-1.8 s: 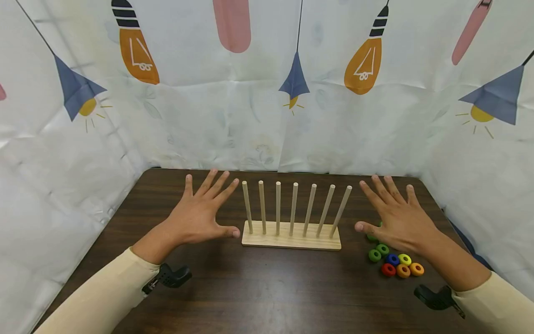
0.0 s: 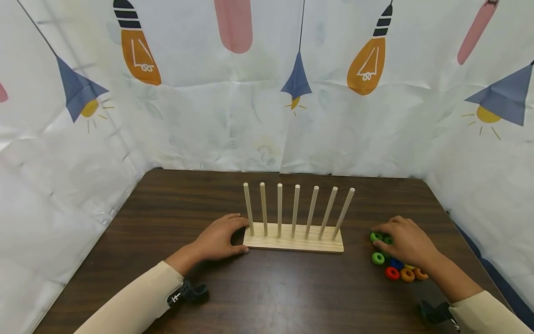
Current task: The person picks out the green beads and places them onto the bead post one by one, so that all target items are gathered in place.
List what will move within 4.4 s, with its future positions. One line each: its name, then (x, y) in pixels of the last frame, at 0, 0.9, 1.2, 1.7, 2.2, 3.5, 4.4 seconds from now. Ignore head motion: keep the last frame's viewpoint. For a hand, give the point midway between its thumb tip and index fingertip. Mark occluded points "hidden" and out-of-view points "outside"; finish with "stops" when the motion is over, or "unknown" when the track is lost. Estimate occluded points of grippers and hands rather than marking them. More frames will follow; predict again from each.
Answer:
green ring bead: (375, 238) (376, 206) (379, 197) (375, 188) (369, 184) (339, 183) (317, 183)
right hand: (368, 242) (370, 211) (372, 202) (368, 193) (361, 188) (331, 185) (307, 186)

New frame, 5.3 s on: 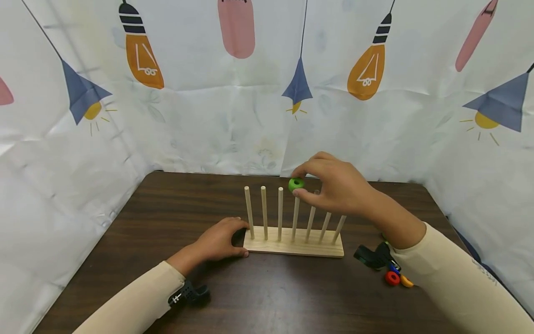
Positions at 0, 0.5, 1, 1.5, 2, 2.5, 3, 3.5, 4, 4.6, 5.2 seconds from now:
green ring bead: (296, 185) (287, 185) (278, 184) (268, 183) (256, 183) (248, 184) (246, 185) (252, 236) stops
right hand: (287, 187) (278, 188) (268, 187) (256, 187) (244, 187) (237, 187) (234, 188) (255, 187) (300, 181) (341, 181) (372, 197)

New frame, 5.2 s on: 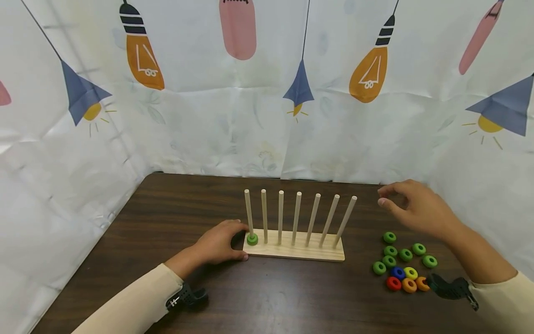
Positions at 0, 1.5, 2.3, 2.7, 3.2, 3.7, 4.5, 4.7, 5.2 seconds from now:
green ring bead: (390, 238) (389, 237) (385, 228) (383, 214) (382, 201) (381, 194) (371, 190) (366, 191) (354, 191)
right hand: (374, 200) (384, 242) (380, 234) (377, 219) (378, 205) (378, 198) (366, 195) (362, 195) (350, 196)

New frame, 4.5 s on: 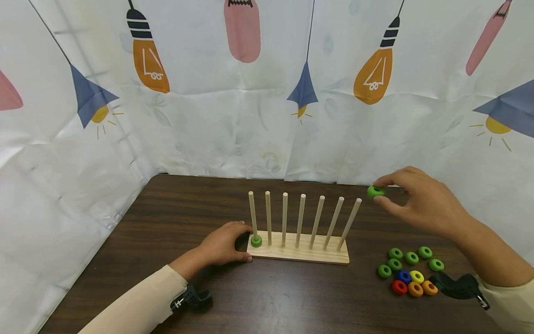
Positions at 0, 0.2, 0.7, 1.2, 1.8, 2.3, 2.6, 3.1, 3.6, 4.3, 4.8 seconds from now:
green ring bead: (375, 192) (370, 193) (359, 193) (347, 193) (335, 194) (325, 193) (319, 192) (308, 190) (298, 190) (285, 190) (276, 189)
right hand: (371, 197) (366, 197) (355, 198) (342, 198) (329, 199) (319, 199) (312, 197) (302, 196) (291, 195) (278, 194) (267, 194)

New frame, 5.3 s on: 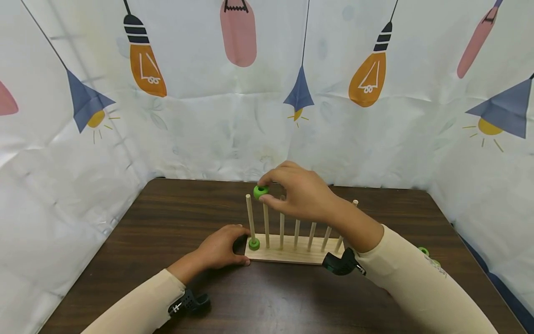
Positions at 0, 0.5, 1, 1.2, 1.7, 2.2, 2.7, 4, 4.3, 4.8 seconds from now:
green ring bead: (260, 192) (252, 192) (247, 193) (247, 198) (253, 240) stops
right hand: (252, 196) (243, 197) (238, 197) (239, 198) (277, 189) (324, 184) (359, 191) (406, 233) (411, 242) (410, 252)

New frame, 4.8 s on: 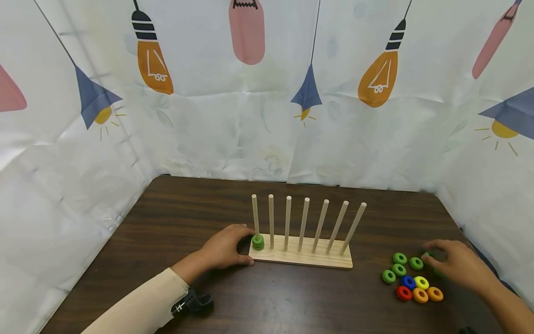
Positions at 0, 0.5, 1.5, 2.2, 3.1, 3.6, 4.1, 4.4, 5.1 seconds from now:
green ring bead: (426, 257) (430, 257) (421, 230) (409, 208) (394, 199) (387, 197) (380, 196) (374, 197) (359, 198)
right hand: (418, 256) (420, 258) (412, 235) (400, 211) (385, 204) (376, 203) (368, 203) (363, 202) (349, 203)

